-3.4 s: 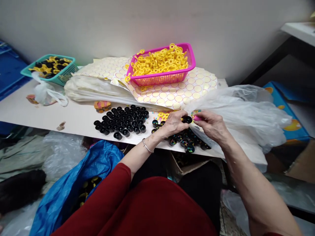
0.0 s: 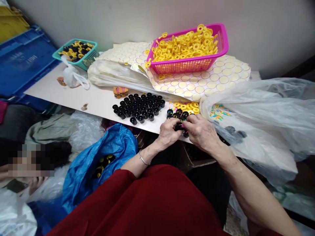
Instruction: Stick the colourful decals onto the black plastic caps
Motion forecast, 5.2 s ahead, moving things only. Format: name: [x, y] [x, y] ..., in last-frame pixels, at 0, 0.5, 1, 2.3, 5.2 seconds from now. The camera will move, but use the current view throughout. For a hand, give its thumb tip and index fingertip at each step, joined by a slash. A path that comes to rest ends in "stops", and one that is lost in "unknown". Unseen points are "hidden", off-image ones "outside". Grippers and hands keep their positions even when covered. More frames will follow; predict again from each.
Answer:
small pink scoop: [182, 125] [212, 114] [214, 113] [209, 125] [214, 106]
black plastic cap: [178, 126] [171, 124] [164, 123] [185, 127] hidden
left hand: [181, 130]/[181, 124] [176, 128]/[172, 120] [168, 127]/[164, 122] [190, 132]/[186, 124] [154, 117]/[150, 115]
right hand: [186, 126]/[183, 128] [208, 114]/[210, 113] [212, 116]/[213, 114] [206, 126]/[206, 124] [209, 106]/[213, 106]

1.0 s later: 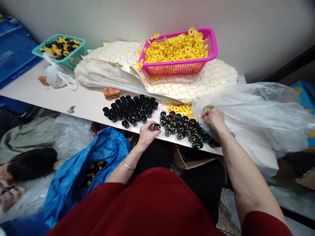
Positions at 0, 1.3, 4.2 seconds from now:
small pink scoop: [205, 115] [200, 129] [205, 108]
black plastic cap: [157, 127] [178, 131] hidden
left hand: [161, 130]/[157, 125] [183, 136]/[179, 128] [147, 120]/[143, 117]
right hand: [203, 117]/[205, 116] [198, 130]/[197, 128] [200, 109]/[204, 109]

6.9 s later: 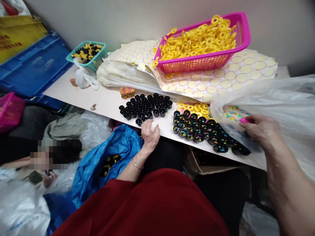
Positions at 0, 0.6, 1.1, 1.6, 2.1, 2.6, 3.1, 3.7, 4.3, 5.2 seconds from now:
small pink scoop: hidden hidden [237, 111] [224, 125] [212, 125] [238, 120] [235, 118] [231, 116] [192, 141] [237, 116]
black plastic cap: hidden hidden [163, 121] [208, 126] [204, 127] [161, 123] [167, 121] stops
black plastic cap: [139, 122] [139, 122] [139, 122] [139, 122] [139, 122] [139, 122] [139, 122] [140, 123] [184, 141] [170, 133]
left hand: [156, 125]/[153, 120] [149, 121]/[147, 118] [168, 121]/[164, 117] [208, 132]/[213, 124] [208, 134]/[212, 126] [164, 126]/[163, 119] [149, 123]/[145, 119] [146, 122]/[141, 120] [187, 146]/[189, 138] [176, 137]/[173, 130]

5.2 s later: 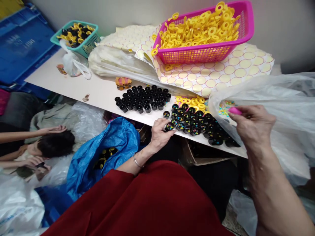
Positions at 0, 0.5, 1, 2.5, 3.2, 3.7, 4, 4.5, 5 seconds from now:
small pink scoop: [235, 111] [221, 110] hidden [196, 129] [231, 110] [228, 107] [226, 105] [215, 113] [224, 110]
black plastic cap: [169, 127] [169, 119] stops
black plastic cap: hidden hidden [148, 108] [190, 130] [162, 118] stops
black plastic cap: hidden hidden hidden hidden hidden hidden [154, 105] [171, 113] [185, 127]
left hand: [174, 130]/[172, 124] [163, 127]/[164, 118] [151, 110]/[145, 105] [195, 135]/[195, 127] [168, 122]/[163, 115] [161, 121]/[161, 113] [156, 107]/[153, 103] [171, 116]/[168, 104] [190, 131]/[193, 118]
right hand: [228, 112]/[230, 109] [221, 113]/[221, 113] [208, 99]/[212, 99] [203, 130]/[195, 132] [224, 110]/[227, 111] unknown

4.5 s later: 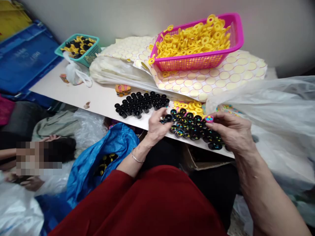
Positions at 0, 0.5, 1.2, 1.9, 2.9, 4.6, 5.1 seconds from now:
small pink scoop: [209, 119] [219, 115] [229, 112] hidden [207, 134] hidden hidden
black plastic cap: [168, 119] [182, 132] [149, 119] [154, 117] stops
black plastic cap: hidden hidden hidden [136, 114] [197, 134] [148, 117] [148, 116]
left hand: [168, 121]/[165, 110] [187, 136]/[189, 123] [153, 121]/[150, 115] [140, 114]/[135, 114] [202, 139]/[203, 131] [146, 121]/[146, 114] [135, 113]/[132, 111]
right hand: [204, 123]/[207, 119] [193, 132]/[186, 132] [223, 112]/[225, 110] unknown

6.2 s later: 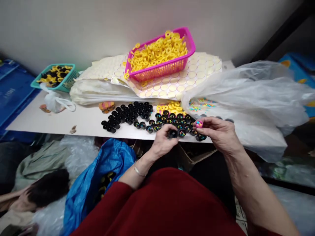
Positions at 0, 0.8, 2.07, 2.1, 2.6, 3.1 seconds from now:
small pink scoop: [199, 123] [195, 141] hidden hidden [203, 104] [188, 128]
black plastic cap: [172, 133] [190, 141] [142, 130] stops
black plastic cap: hidden hidden hidden hidden [129, 122] [182, 131]
left hand: [176, 137]/[175, 131] [195, 148]/[194, 139] [131, 128]/[127, 124] [131, 127]/[127, 123] [135, 123]/[130, 120] [185, 135]/[186, 128]
right hand: [195, 128]/[196, 124] [197, 141]/[189, 139] [186, 104]/[186, 104] [187, 105]/[187, 103] [199, 109]/[204, 105] [185, 128]/[185, 130]

